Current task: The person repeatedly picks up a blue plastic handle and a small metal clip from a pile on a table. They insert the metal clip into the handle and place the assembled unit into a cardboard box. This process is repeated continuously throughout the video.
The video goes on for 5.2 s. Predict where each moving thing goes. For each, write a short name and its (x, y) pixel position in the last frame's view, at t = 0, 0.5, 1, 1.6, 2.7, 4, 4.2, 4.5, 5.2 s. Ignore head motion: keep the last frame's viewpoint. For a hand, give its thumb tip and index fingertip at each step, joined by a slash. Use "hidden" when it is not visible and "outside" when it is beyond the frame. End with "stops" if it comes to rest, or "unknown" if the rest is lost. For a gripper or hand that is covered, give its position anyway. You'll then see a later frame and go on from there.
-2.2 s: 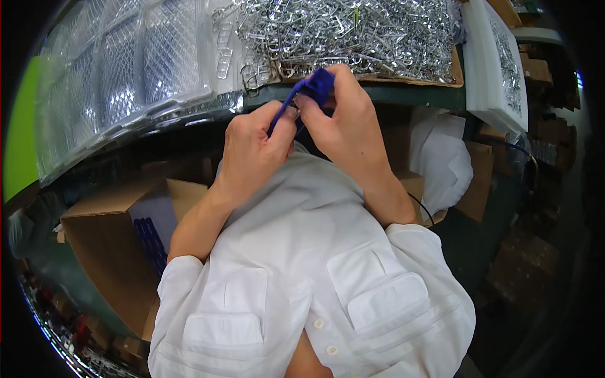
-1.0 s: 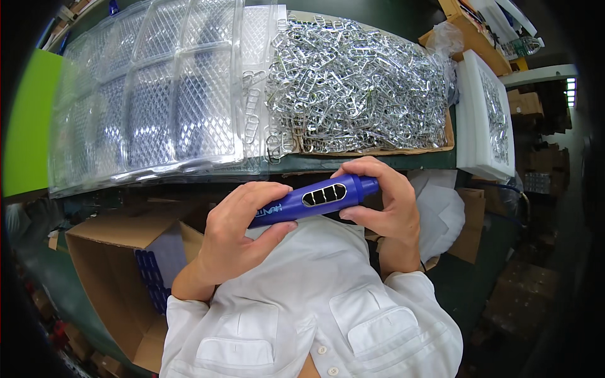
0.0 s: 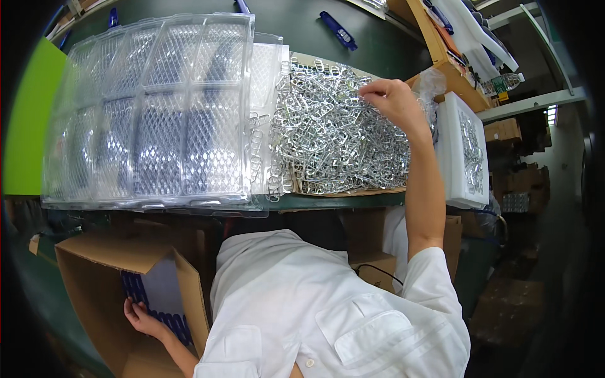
blue plastic handle: hidden hidden (137, 285) (157, 274) (126, 301) (328, 233) (329, 235) (320, 231) (327, 236)
small metal clip: hidden (369, 104) (384, 125) (371, 192) (365, 174) (316, 230) (315, 231) (312, 227) (316, 221)
left hand: (132, 306)/(127, 300) (145, 299)/(142, 298) (143, 289)/(136, 287) (160, 264)/(150, 271) (124, 296)/(126, 287) (305, 246)/(314, 232) (306, 244)/(310, 232) (307, 231)/(307, 236) (300, 245)/(303, 223)
right hand: (368, 94)/(365, 87) (375, 104)/(361, 91) (388, 132)/(386, 110) (380, 192)/(384, 182) (365, 170)/(366, 157) (327, 219)/(337, 212) (326, 218)/(338, 200) (317, 218)/(321, 204) (332, 234)/(333, 205)

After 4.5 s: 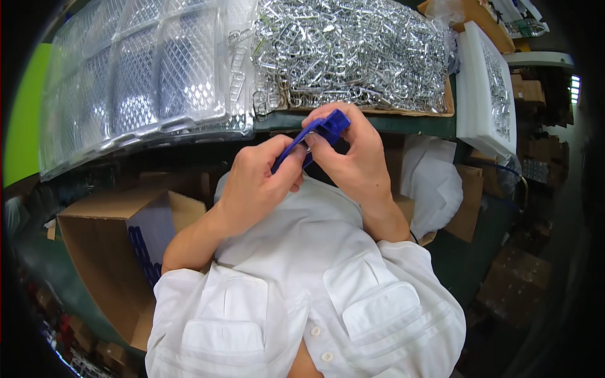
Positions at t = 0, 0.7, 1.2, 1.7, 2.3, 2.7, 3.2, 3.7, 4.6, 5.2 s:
blue plastic handle: (304, 144) (307, 145) (293, 158) outside outside stops
blue plastic handle: hidden hidden hidden hidden hidden hidden (160, 240) (150, 238) (273, 164) (274, 155)
small metal clip: (306, 148) (306, 137) (311, 160) outside hidden hidden hidden hidden hidden hidden
small metal clip: hidden hidden hidden hidden hidden hidden (422, 85) (398, 99) (274, 163) (275, 157)
left hand: (299, 153)/(301, 161) (287, 168)/(291, 141) (284, 190)/(273, 143) (104, 219)/(97, 207) (147, 263)/(142, 260) (151, 248)/(142, 246) (158, 247)/(152, 239) (156, 236)/(156, 238) (262, 185)/(275, 157) (261, 178)/(273, 153)
right hand: (311, 137)/(315, 119) (328, 154)/(326, 115) (333, 182)/(331, 131) outside (324, 22)/(311, 12) (384, 22)/(373, 9) (425, 88)/(423, 71) (412, 96)/(410, 85) (295, 148)/(302, 143) (292, 143)/(297, 140)

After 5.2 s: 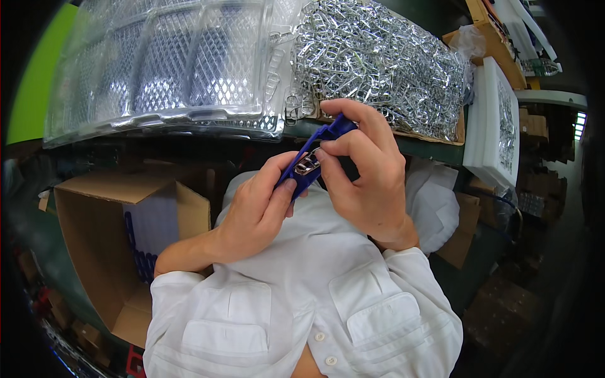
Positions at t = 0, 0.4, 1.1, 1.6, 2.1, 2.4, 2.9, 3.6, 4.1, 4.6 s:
blue plastic handle: (308, 161) (308, 159) (308, 156) (310, 171) (293, 161) (346, 78) outside stops
blue plastic handle: hidden hidden hidden hidden hidden hidden hidden (133, 225) (146, 227) (159, 231)
small metal clip: (308, 163) (308, 159) (305, 154) (311, 173) (305, 162) (383, 84) hidden hidden hidden hidden
small metal clip: hidden hidden hidden hidden hidden hidden hidden (427, 36) (432, 118) (406, 131)
left hand: (286, 182)/(301, 158) (299, 174)/(302, 156) (302, 163)/(307, 158) (291, 194)/(295, 142) (285, 188)/(278, 137) (218, 195)/(182, 155) (119, 229)/(114, 223) (137, 229)/(128, 222) (152, 235)/(148, 223) (156, 228)/(148, 233)
right hand: (326, 152)/(334, 150) (331, 144)/(352, 124) (312, 153)/(318, 137) (331, 199)/(330, 144) (324, 185)/(324, 137) (398, 106)/(403, 69) outside (439, 33)/(430, 22) (438, 122)/(434, 103) (407, 135)/(410, 125)

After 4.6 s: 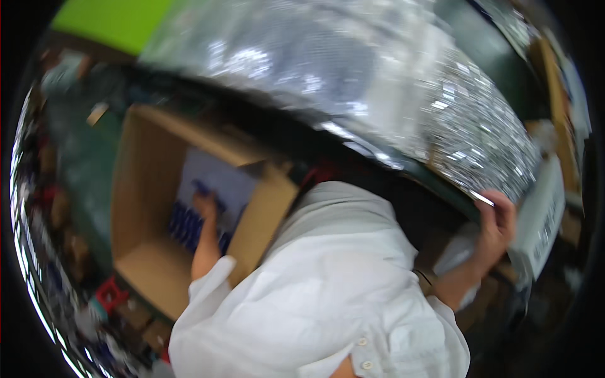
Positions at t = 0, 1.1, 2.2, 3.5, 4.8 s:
blue plastic handle: (209, 196) (179, 176) (434, 180) (434, 198) (524, 66)
small metal clip: (482, 198) (459, 195) (436, 179) (433, 196) (528, 75)
left hand: (207, 191)/(196, 192) (184, 183)/(187, 169) (411, 201)/(425, 191) (422, 199)/(424, 201) (342, 163)/(345, 140)
right hand: (481, 202)/(487, 195) (465, 195)/(470, 189) (450, 174)/(459, 175) (441, 194)/(452, 177) (534, 93)/(533, 86)

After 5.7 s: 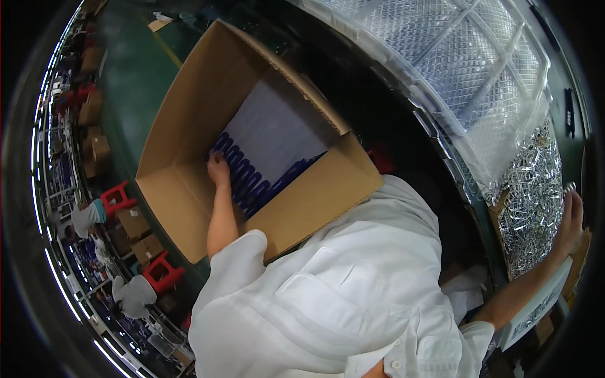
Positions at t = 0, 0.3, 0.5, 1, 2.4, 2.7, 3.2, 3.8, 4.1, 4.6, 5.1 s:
blue plastic handle: hidden hidden hidden (287, 129) (435, 224) (432, 221) (433, 218) (439, 208) (437, 212) (434, 222) (443, 225)
small metal clip: (569, 189) (552, 234) (540, 244) (532, 254) (488, 258) (477, 251) (473, 245) (468, 232) (474, 238) (477, 253) (486, 243)
left hand: (221, 152)/(217, 148) (235, 155)/(234, 145) (232, 153)/(233, 146) (284, 130)/(281, 124) (455, 258)/(469, 241) (452, 254)/(472, 238) (450, 248)/(469, 234) (466, 235)/(461, 238) (462, 244)/(471, 237) (453, 250)/(488, 234) (451, 234)/(480, 228)
right hand: (570, 196)/(571, 191) (554, 239)/(557, 233) (542, 252)/(545, 246) (535, 263)/(540, 254) (494, 259)/(502, 260) (487, 253)/(493, 258) (483, 244)/(491, 250) (474, 235)/(485, 226) (481, 239)/(496, 230) (467, 271)/(495, 249) (483, 265)/(507, 241)

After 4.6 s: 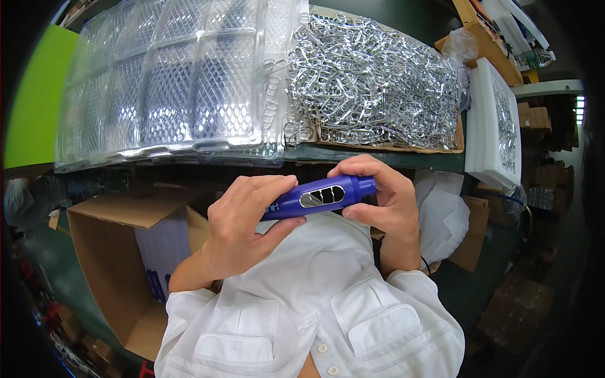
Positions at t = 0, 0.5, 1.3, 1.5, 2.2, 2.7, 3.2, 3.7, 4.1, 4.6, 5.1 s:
blue plastic handle: (310, 198) (319, 190) outside outside hidden hidden hidden hidden hidden hidden hidden
blue plastic handle: hidden hidden hidden hidden (208, 247) (172, 240) (151, 251) (273, 206) (306, 202) (304, 194) (309, 185)
small metal clip: (321, 197) (315, 181) hidden hidden hidden hidden hidden hidden hidden hidden hidden
small metal clip: hidden hidden hidden hidden (435, 105) (423, 122) (360, 146) (331, 179) (311, 197) (304, 196) (311, 184)
left hand: (298, 219)/(294, 179) (277, 211)/(277, 186) (153, 277)/(149, 272) (167, 283)/(164, 280) (211, 256)/(203, 251) (180, 243)/(169, 240) (149, 254)/(142, 251) (251, 213)/(277, 184) (291, 226)/(314, 188) (294, 211)/(309, 185) (303, 194)/(301, 190)
right hand: (341, 215)/(341, 169) (341, 197)/(341, 151) (390, 49)/(380, 38) (412, 52)/(407, 42) (443, 100)/(438, 84) (434, 116)/(433, 105) (374, 135)/(376, 119) (343, 171)/(349, 157) (326, 189)/(332, 183) (320, 184)/(328, 182) (319, 179)/(318, 164)

